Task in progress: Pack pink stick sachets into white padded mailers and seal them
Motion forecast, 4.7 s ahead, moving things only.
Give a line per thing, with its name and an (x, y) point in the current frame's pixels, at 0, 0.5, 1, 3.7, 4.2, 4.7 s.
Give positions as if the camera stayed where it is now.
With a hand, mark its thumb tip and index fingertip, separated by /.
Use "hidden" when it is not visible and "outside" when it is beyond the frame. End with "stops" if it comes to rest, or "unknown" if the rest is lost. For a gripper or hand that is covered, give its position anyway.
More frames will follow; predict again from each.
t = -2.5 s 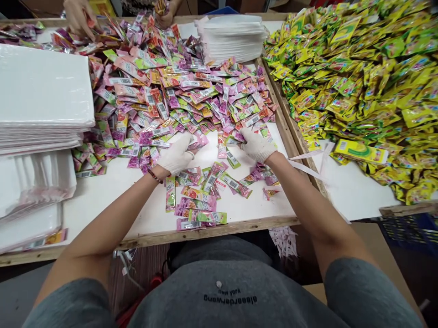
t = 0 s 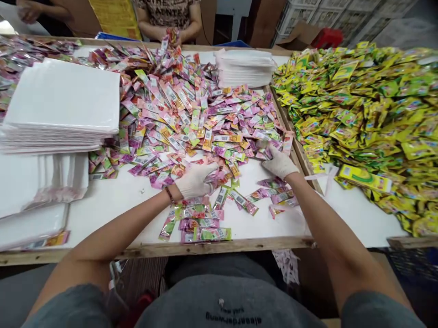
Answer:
bunch of pink stick sachets: hidden (208, 173) (217, 168) (207, 207) (213, 190) (229, 184)
left hand: (212, 182)/(220, 170) (199, 170)/(198, 164) (192, 170)/(199, 154) (191, 207)/(198, 198) (199, 191)/(192, 190) unknown
right hand: (262, 163)/(265, 149) (216, 190)/(211, 190) (235, 182)/(232, 177) (216, 219)/(215, 212) (220, 207)/(226, 201) (214, 192)/(218, 179)

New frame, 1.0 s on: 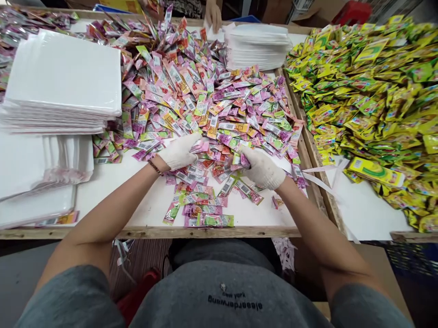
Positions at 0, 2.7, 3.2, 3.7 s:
bunch of pink stick sachets: (219, 155) (209, 193) (214, 176) (231, 170)
left hand: (194, 155)/(201, 140) (192, 192)/(200, 184) (201, 176)/(194, 176) unknown
right hand: (237, 169)/(234, 164) (217, 204)/(216, 198) (221, 193)/(228, 188) (215, 178)/(220, 165)

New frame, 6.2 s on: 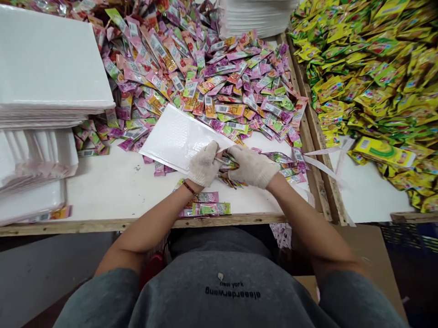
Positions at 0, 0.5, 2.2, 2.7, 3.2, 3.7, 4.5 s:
bunch of pink stick sachets: hidden (229, 167) (253, 2) (228, 48) (215, 108) hidden hidden
white padded mailer: (186, 144) (183, 137) (231, 102) (222, 106) (236, 114) (194, 156) (191, 139)
adhesive backing strip: hidden hidden hidden hidden (288, 80) (241, 171) (248, 185)
left hand: (222, 152)/(220, 156) (220, 158)/(222, 158) (182, 31)/(185, 46) (171, 59)/(180, 72) (189, 57)/(178, 76) (228, 165)/(226, 157) (218, 165)/(224, 160)

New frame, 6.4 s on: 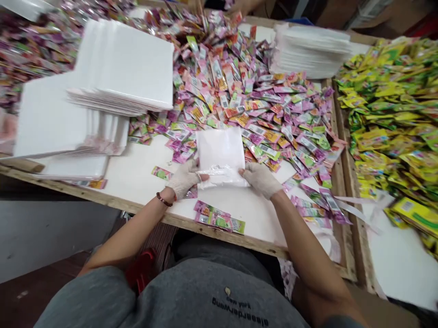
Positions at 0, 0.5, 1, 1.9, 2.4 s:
bunch of pink stick sachets: hidden hidden hidden (247, 179) (252, 170)
right hand: (238, 173)/(247, 177) (241, 179)/(242, 181) (254, 154)/(263, 138) (271, 191)/(258, 187) (277, 181)/(266, 174)

